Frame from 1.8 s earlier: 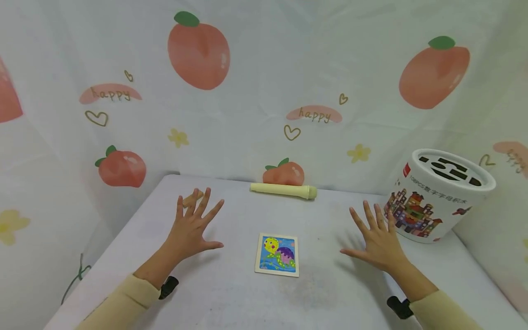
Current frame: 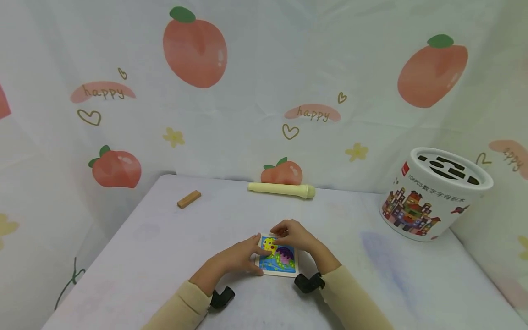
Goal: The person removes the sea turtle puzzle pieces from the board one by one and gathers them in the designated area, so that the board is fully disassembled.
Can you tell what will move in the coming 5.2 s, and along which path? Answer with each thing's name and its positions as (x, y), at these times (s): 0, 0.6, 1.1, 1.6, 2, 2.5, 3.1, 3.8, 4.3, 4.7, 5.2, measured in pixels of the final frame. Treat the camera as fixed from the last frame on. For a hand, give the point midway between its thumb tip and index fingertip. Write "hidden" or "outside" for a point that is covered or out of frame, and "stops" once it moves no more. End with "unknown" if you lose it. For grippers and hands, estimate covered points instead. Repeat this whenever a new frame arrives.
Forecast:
blue corner puzzle piece with yellow turtle face: (267, 243) (267, 243) (267, 242) (267, 242) (267, 242) (269, 241) (268, 242) (285, 239) (301, 240) (307, 241) (310, 241)
right hand: (268, 239) (264, 242) (263, 242) (262, 241) (264, 240) (264, 240) (265, 239) (284, 235) (301, 236) (308, 238) (310, 238)

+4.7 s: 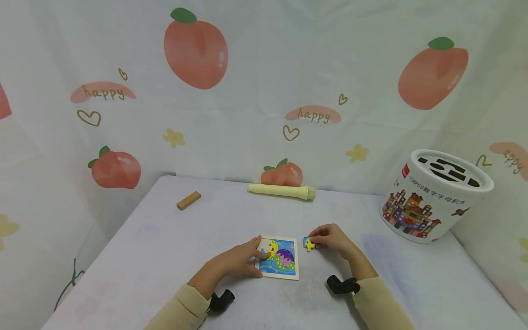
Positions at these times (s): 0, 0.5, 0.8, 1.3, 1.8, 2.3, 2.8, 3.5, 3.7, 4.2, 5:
right hand: (308, 239) (310, 240) (312, 240) (311, 241) (312, 241) (298, 237) (275, 241) stops

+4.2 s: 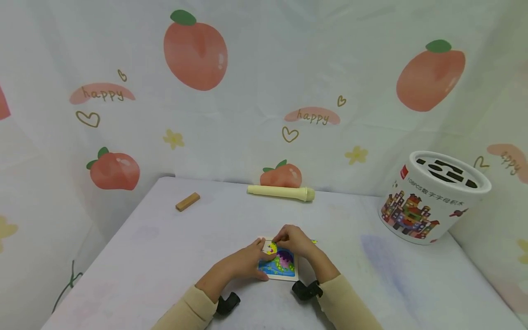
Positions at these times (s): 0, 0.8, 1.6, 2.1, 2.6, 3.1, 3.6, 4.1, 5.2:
blue edge puzzle piece with yellow patch: (276, 247) (277, 245) (289, 243) (307, 241) (321, 243) (326, 246) stops
right hand: (273, 245) (273, 243) (289, 239) (307, 239) (320, 241) (326, 242) (327, 243) (327, 248) (313, 237)

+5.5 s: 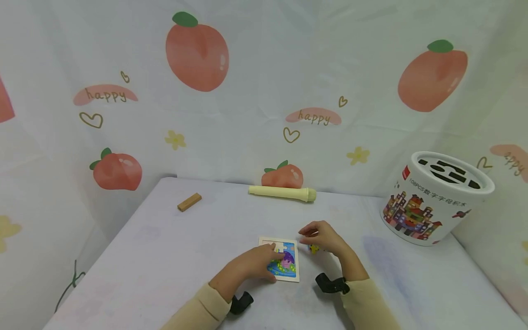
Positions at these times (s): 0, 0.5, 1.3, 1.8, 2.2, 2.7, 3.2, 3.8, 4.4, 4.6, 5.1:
mostly blue corner puzzle piece: (290, 247) (290, 247) (289, 246) (289, 244) (303, 244) (327, 239) (342, 243) (345, 248) stops
right hand: (298, 239) (287, 248) (284, 247) (286, 246) (301, 241) (325, 237) (342, 242) (346, 247) (346, 248) (345, 247) (342, 253)

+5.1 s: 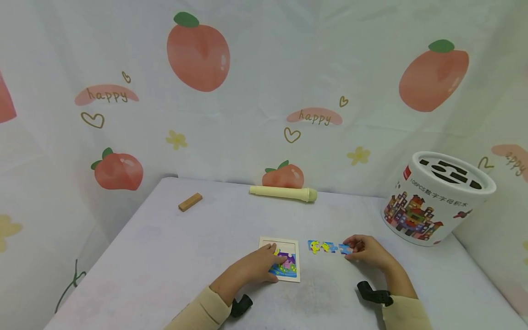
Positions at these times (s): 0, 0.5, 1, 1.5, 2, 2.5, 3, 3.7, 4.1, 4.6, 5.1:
blue edge puzzle piece with turtle chin and flipper: hidden hidden (268, 257) (268, 257) (268, 257) (268, 256) (268, 255) (280, 255) (300, 256) (313, 259) (315, 260)
right hand: (343, 253) (343, 251) (335, 242) (296, 242) (268, 256) (267, 259) (266, 254) (281, 253) (300, 253) (314, 255) (317, 259)

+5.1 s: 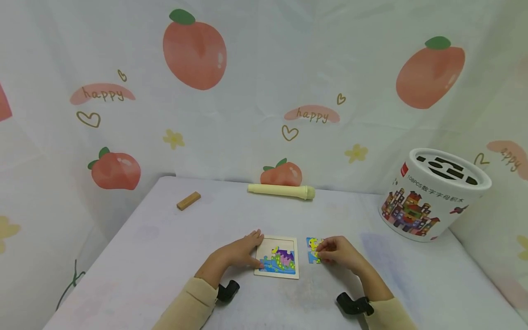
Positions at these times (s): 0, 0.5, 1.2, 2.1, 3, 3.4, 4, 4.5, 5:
yellow, green and purple turtle body puzzle piece: (277, 257) (277, 257) (277, 257) (277, 257) (278, 255) (277, 253) (288, 252) (308, 250) (322, 255)
right hand: (316, 256) (316, 262) (316, 261) (282, 250) (275, 250) (273, 250) (288, 249) (306, 246) (321, 250)

